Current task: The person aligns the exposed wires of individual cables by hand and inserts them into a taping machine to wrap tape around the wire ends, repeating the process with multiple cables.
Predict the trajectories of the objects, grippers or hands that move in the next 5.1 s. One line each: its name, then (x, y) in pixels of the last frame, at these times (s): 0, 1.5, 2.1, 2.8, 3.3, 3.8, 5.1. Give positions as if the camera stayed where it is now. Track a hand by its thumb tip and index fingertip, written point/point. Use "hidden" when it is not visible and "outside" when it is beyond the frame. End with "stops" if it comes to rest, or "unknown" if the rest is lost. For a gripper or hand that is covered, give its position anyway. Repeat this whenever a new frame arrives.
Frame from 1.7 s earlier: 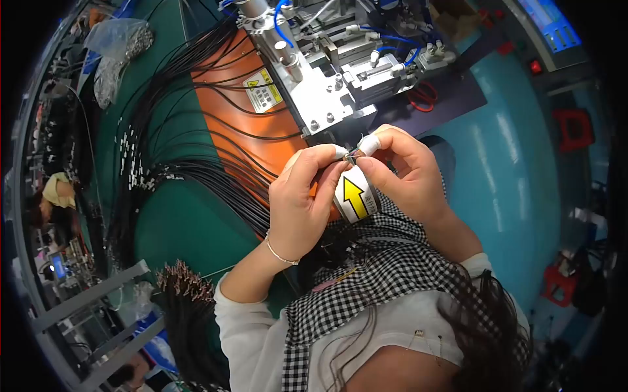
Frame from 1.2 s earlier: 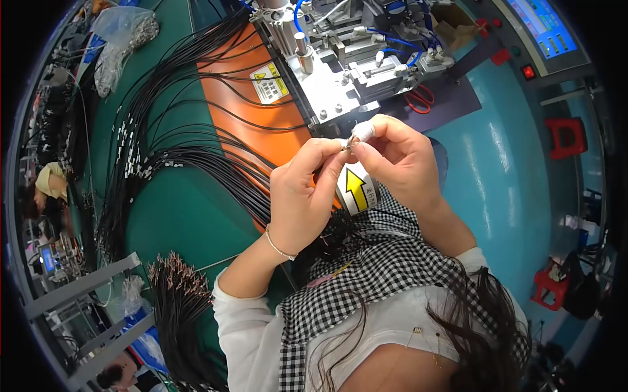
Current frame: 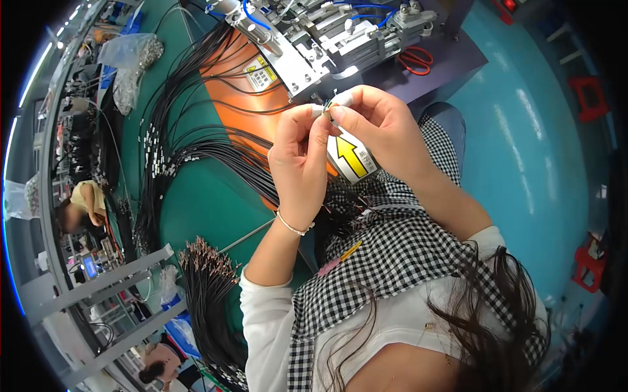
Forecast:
black cable with exposed wires: (216, 126) (241, 115) (239, 120) (241, 120) (240, 119) (239, 117) (231, 115)
left hand: (323, 119)/(322, 111) (340, 113)/(342, 115) (307, 133)/(316, 114) (306, 139)/(330, 116) (307, 135)/(333, 111) (308, 134)/(332, 110) (292, 142)/(304, 125)
right hand: (337, 113)/(331, 108) (350, 115)/(352, 115) (348, 102)/(348, 100) (346, 106)/(345, 104) (343, 103)/(347, 107) (343, 105)/(350, 115) (343, 106)/(347, 112)

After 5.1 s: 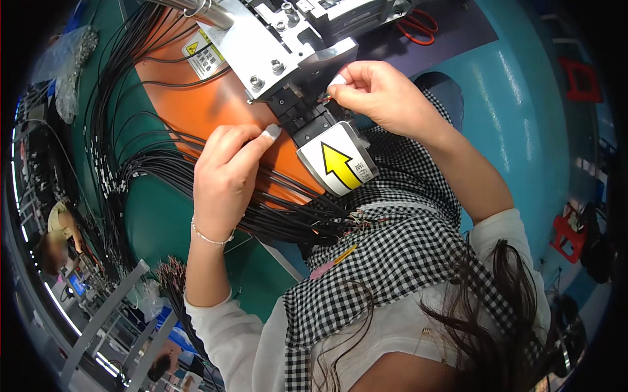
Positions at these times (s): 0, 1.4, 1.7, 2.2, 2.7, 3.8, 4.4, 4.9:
black cable with exposed wires: (169, 125) (162, 109) stops
left hand: (258, 153)/(273, 129) (310, 173)/(313, 153) (312, 156)/(310, 145) (331, 137)/(331, 134) (298, 121)/(315, 117) (299, 123)/(306, 119) (303, 122)/(311, 121) (326, 127)/(328, 128)
right hand: (328, 94)/(333, 101) (341, 166)/(339, 167) (357, 186)/(354, 175) (329, 126)/(332, 115) (327, 112)/(316, 110) (318, 113)/(319, 104) (314, 117)/(320, 117) (339, 126)/(345, 129)

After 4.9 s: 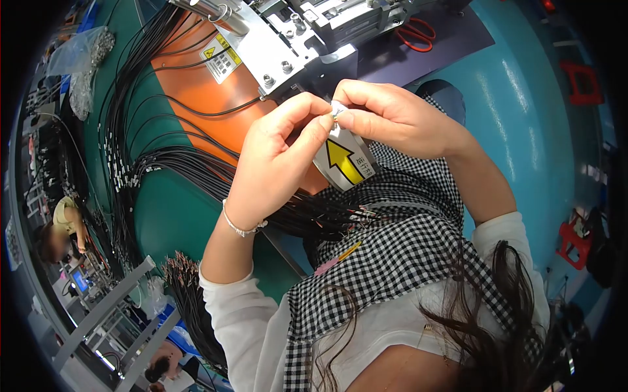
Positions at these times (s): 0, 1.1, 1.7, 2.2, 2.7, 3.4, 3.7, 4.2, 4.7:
black cable with exposed wires: (188, 124) (189, 126) (189, 125) (188, 121) (183, 96) stops
black cable with exposed wires: hidden hidden hidden hidden hidden (168, 134) (176, 130) (191, 126) (187, 123)
left hand: (329, 119)/(331, 121) (289, 137)/(323, 104) (294, 138)/(316, 105) (293, 137)/(302, 116) (246, 137)/(246, 125) (256, 154)/(250, 141) (270, 159)/(274, 145) (293, 156)/(297, 141) (326, 147)/(322, 128)
right hand: (341, 118)/(347, 123) (336, 96)/(341, 100) (335, 93)/(344, 97) (328, 92)/(336, 97) (348, 86)/(350, 85) (350, 159)/(350, 163) (361, 191)/(356, 189) (364, 185)/(363, 181) (333, 122)/(357, 132)

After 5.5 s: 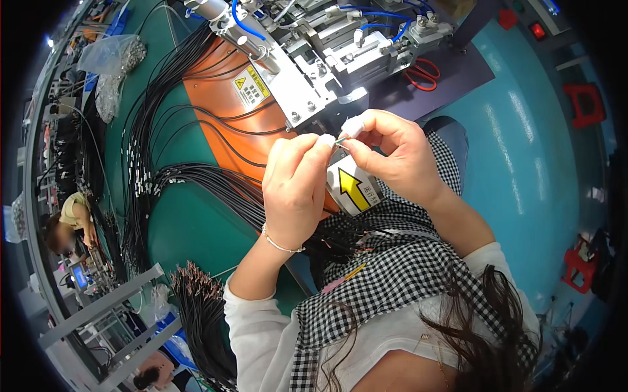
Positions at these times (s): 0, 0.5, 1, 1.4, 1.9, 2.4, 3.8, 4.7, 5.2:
black cable with exposed wires: (216, 131) (211, 134) (218, 135) (223, 138) (225, 138) (229, 139) (229, 141) (229, 140) (229, 134)
left hand: (324, 152)/(327, 136) (309, 144)/(311, 143) (322, 148)/(325, 143) (327, 151)/(328, 150) (338, 156)/(338, 157) (307, 162)/(320, 142) (307, 164)/(338, 137) (306, 163)/(339, 136) (310, 166)/(328, 143)
right hand: (349, 146)/(345, 137) (329, 150)/(327, 143) (334, 140)/(334, 137) (335, 144)/(336, 147) (346, 152)/(349, 149) (350, 130)/(350, 128) (346, 128)/(349, 136) (346, 131)/(348, 140) (346, 129)/(350, 132)

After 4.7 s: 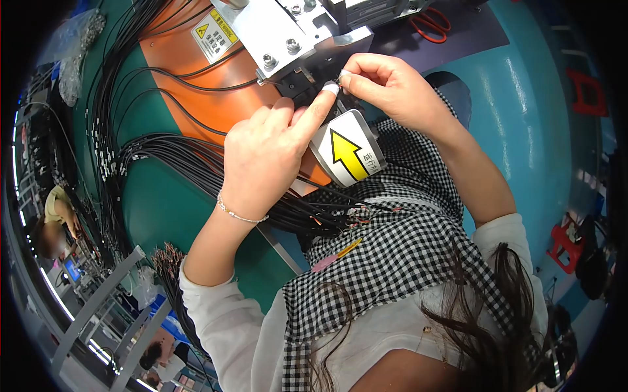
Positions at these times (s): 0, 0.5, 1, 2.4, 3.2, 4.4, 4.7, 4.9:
black cable with exposed wires: (180, 106) (176, 100) (177, 104) (177, 78) stops
black cable with exposed wires: hidden hidden hidden (167, 110) (175, 98) (181, 91) stops
left hand: (287, 123)/(332, 88) (293, 127)/(316, 97) (261, 140)/(280, 124) (328, 124)/(319, 107) (317, 107)/(315, 95) (311, 94)/(315, 83) (311, 89)/(315, 82) (316, 92)/(316, 87)
right hand: (341, 82)/(343, 93) (341, 79)/(345, 83) (340, 78)/(342, 83) (379, 71)/(369, 54) (348, 94)/(334, 89) (334, 89)/(329, 87) (332, 86)/(329, 81) (337, 102)/(341, 87)

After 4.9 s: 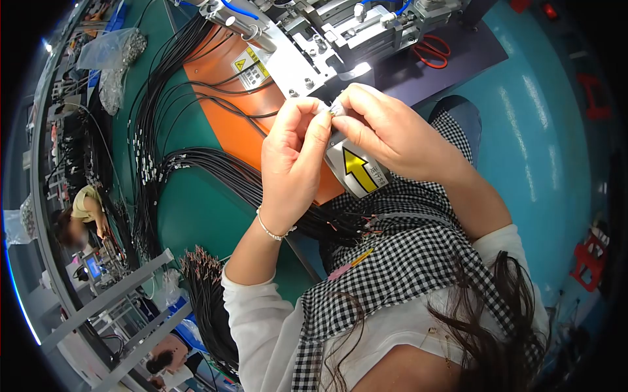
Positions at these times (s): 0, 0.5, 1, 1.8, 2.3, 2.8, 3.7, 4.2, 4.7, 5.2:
black cable with exposed wires: (234, 111) (234, 114) (235, 119) (242, 120) (243, 118) (241, 115) (237, 115) (211, 102) (211, 102) hidden
bundle of black cables: (231, 171) (231, 171) (231, 171) (231, 171) (231, 171) (231, 171) (231, 171) (231, 171) (201, 162) (197, 154)
left hand: (325, 116)/(326, 112) (337, 125)/(336, 118) (318, 137)/(325, 119) (317, 143)/(341, 119) (317, 144)/(343, 115) (318, 138)/(339, 116) (300, 155)/(306, 137) (198, 133)/(196, 114) (182, 170)/(177, 155) (185, 178)/(176, 162)
right hand: (341, 122)/(345, 112) (346, 119)/(354, 119) (352, 108)/(353, 102) (352, 109)/(360, 116) (351, 108)/(358, 113) (351, 104)/(358, 107) (354, 105)/(359, 112) (320, 157)/(318, 152) (202, 179)/(206, 158) (187, 145)/(195, 132)

